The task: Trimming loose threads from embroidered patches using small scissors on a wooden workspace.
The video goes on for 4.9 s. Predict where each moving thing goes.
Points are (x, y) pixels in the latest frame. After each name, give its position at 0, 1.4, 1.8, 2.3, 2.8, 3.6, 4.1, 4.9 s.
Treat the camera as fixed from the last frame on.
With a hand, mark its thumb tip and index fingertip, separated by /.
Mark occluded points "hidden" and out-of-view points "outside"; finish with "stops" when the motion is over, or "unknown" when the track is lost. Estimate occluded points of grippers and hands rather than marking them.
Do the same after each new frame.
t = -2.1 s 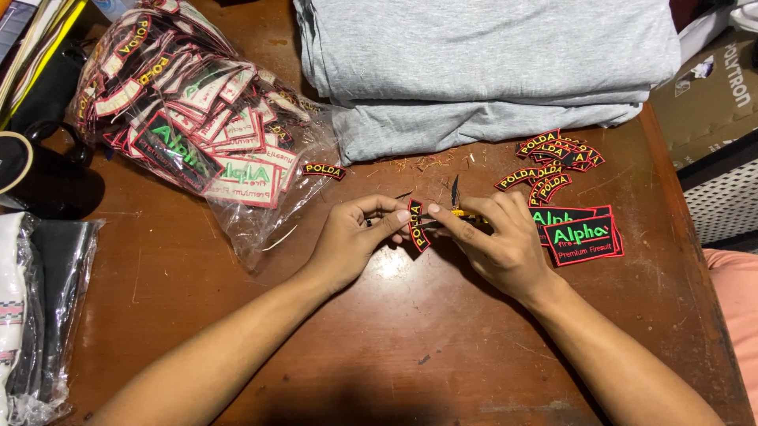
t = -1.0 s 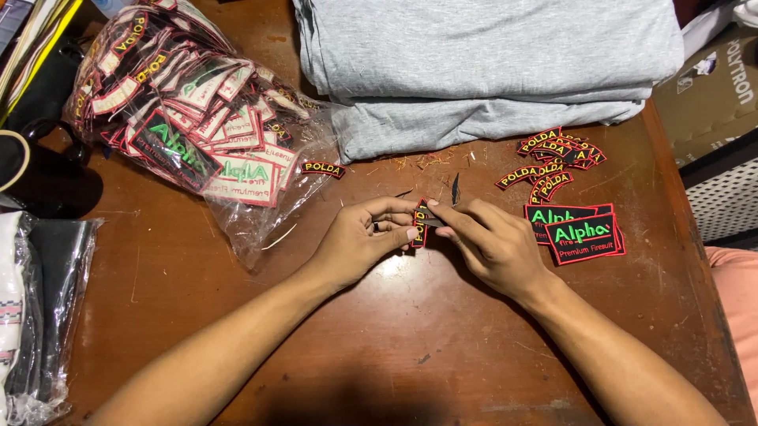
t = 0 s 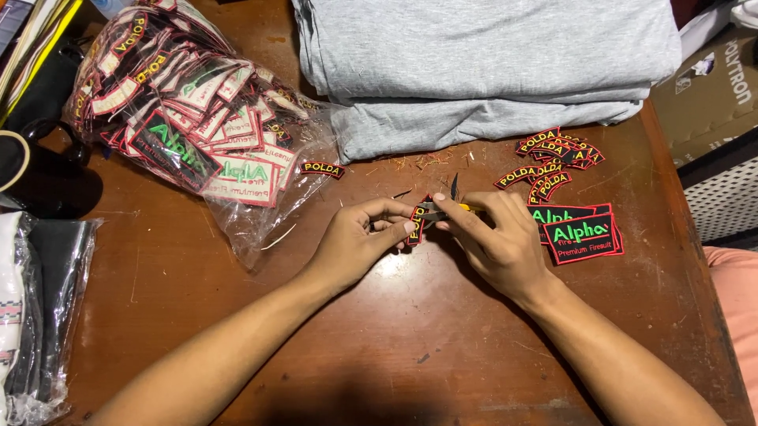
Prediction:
curved black POLDA patch: (418, 220) (416, 219) (417, 220) (419, 219) (414, 209) (416, 215) (406, 233) (402, 227)
yellow-handled thread snips: (451, 211) (445, 214) (443, 213) (440, 217) (447, 210) (442, 217) (433, 227) (428, 236)
left hand: (414, 226)/(419, 212) (413, 228)/(418, 216) (412, 229)/(415, 218) (414, 229)/(415, 218) (412, 219)/(412, 208) (413, 224)/(413, 214) (409, 216)/(414, 220) (401, 206)/(406, 212)
right hand: (443, 221)/(435, 200) (442, 221)/(440, 198) (441, 222)/(437, 200) (439, 224)/(436, 209) (447, 216)/(444, 197) (443, 221)/(441, 210) (439, 231)/(437, 222) (440, 241)/(437, 229)

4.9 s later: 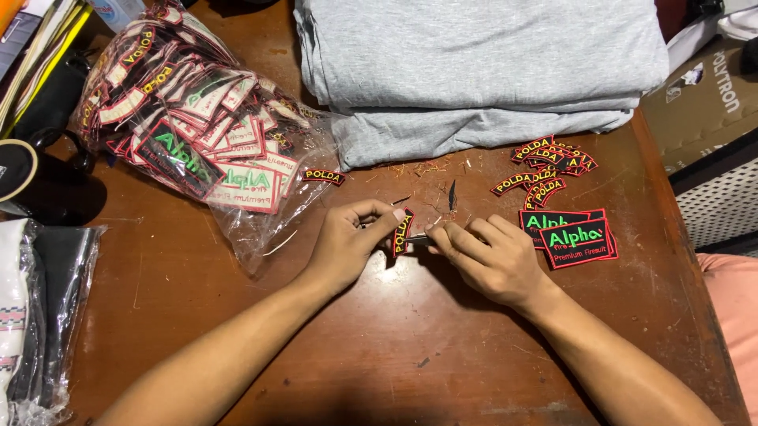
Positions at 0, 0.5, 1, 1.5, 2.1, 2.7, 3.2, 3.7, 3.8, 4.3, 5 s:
curved black POLDA patch: (402, 232) (417, 217) (415, 217) (414, 229) (409, 224) (413, 235) stops
yellow-handled thread snips: (428, 240) (442, 222) (440, 221) (442, 222) (442, 217) (438, 224) stops
left hand: (401, 212)/(405, 217) (415, 235)/(415, 202) (409, 229)/(414, 212) (416, 232)/(416, 209) (411, 227)/(408, 208) (412, 232)/(413, 217) stops
right hand: (439, 245)/(436, 234) (451, 227)/(446, 216) (449, 223)/(445, 216) (449, 224)/(446, 217) (449, 224)/(444, 206) (442, 230)/(435, 214) stops

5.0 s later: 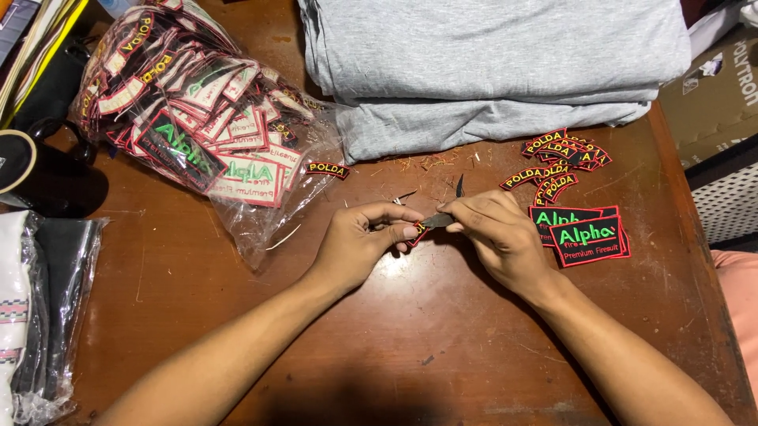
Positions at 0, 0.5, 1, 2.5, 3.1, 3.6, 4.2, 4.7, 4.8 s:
curved black POLDA patch: (419, 232) (420, 232) (419, 233) (415, 213) (420, 220) stops
left hand: (418, 230)/(418, 215) (418, 232)/(419, 215) (420, 232)/(420, 216) (411, 217)/(409, 196) (418, 223)/(417, 204) (412, 224)/(405, 197) (412, 221)/(390, 197) (413, 223)/(392, 200) (411, 222)/(394, 204)

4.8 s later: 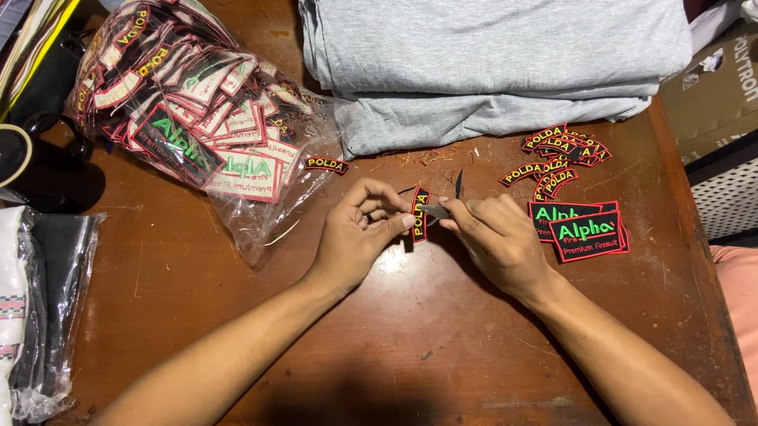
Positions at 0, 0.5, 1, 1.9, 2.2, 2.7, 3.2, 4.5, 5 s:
curved black POLDA patch: (419, 214) (425, 226) (416, 211) (428, 238) (421, 242) (429, 227) (419, 216) (420, 242) (423, 245)
yellow-handled thread snips: (445, 212) (452, 200) (450, 208) (462, 220) (465, 217) (470, 210) (456, 208) (449, 220) (448, 222)
left hand: (410, 217)/(393, 199) (417, 228)/(403, 205) (406, 215)/(391, 194) (428, 245)/(425, 212) (418, 229)/(415, 207) (419, 229)/(424, 222) (411, 214)/(414, 208) (417, 225)/(421, 232) (418, 228)/(421, 237)
right hand: (448, 218)/(444, 206) (456, 205)/(455, 193) (455, 216)/(446, 204) (443, 229)/(451, 242) (443, 224)/(449, 237) (450, 212)/(451, 223) (450, 219)/(443, 193) (448, 233)/(440, 218) (448, 235)/(439, 222)

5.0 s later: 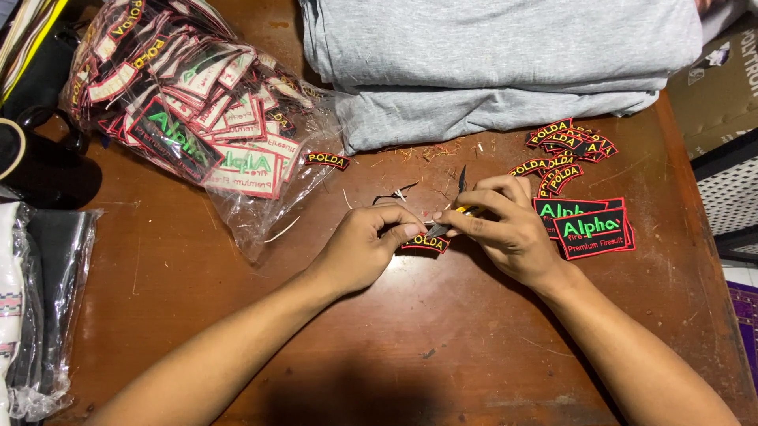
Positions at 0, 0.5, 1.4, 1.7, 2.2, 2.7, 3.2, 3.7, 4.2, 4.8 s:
curved black POLDA patch: (425, 243) (425, 247) (422, 201) (419, 197) (421, 202) stops
yellow-handled thread snips: (451, 219) (451, 222) (466, 189) (457, 202) (458, 204) (456, 204) (456, 209) (456, 205) (456, 206) (448, 212)
left hand: (421, 225)/(424, 234) (420, 228)/(423, 237) (408, 211)/(415, 197) (413, 211)/(416, 194) (415, 215)/(421, 200) (411, 210)/(417, 199) (413, 214)/(418, 205) stops
right hand: (451, 232)/(442, 219) (451, 234)/(442, 222) (468, 199)/(469, 174) (452, 214)/(449, 192) (451, 213)/(443, 191) (452, 213)/(443, 191) (454, 213)/(444, 195) (452, 212)/(446, 188) (454, 212)/(445, 191) (447, 221)/(440, 196)

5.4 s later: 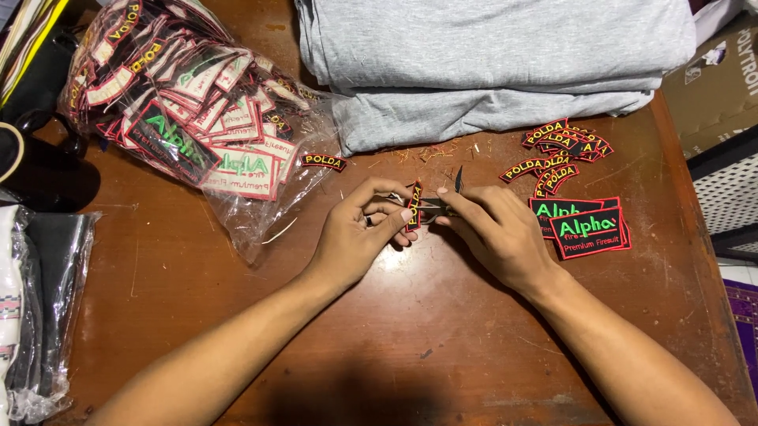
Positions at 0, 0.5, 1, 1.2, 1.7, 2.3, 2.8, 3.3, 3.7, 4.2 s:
curved black POLDA patch: (415, 206) (414, 212) (412, 222) (411, 223) (409, 226) (414, 218) stops
yellow-handled thread snips: (447, 207) (447, 209) (447, 216) (436, 216) (431, 218) (439, 213) (436, 216) (439, 215) (439, 214) (444, 207)
left hand: (410, 212)/(412, 190) (414, 216)/(417, 194) (410, 218)/(415, 205) (408, 217)/(413, 205) (406, 220)/(413, 211) (405, 217)/(411, 203) stops
right hand: (446, 217)/(440, 193) (449, 215)/(442, 194) (446, 220)/(437, 201) (448, 223)/(436, 206) (446, 221)/(438, 213) (446, 219)/(444, 204) (442, 220)/(437, 205) (443, 218)/(441, 204) (443, 219)/(440, 204) (447, 215)/(444, 193)

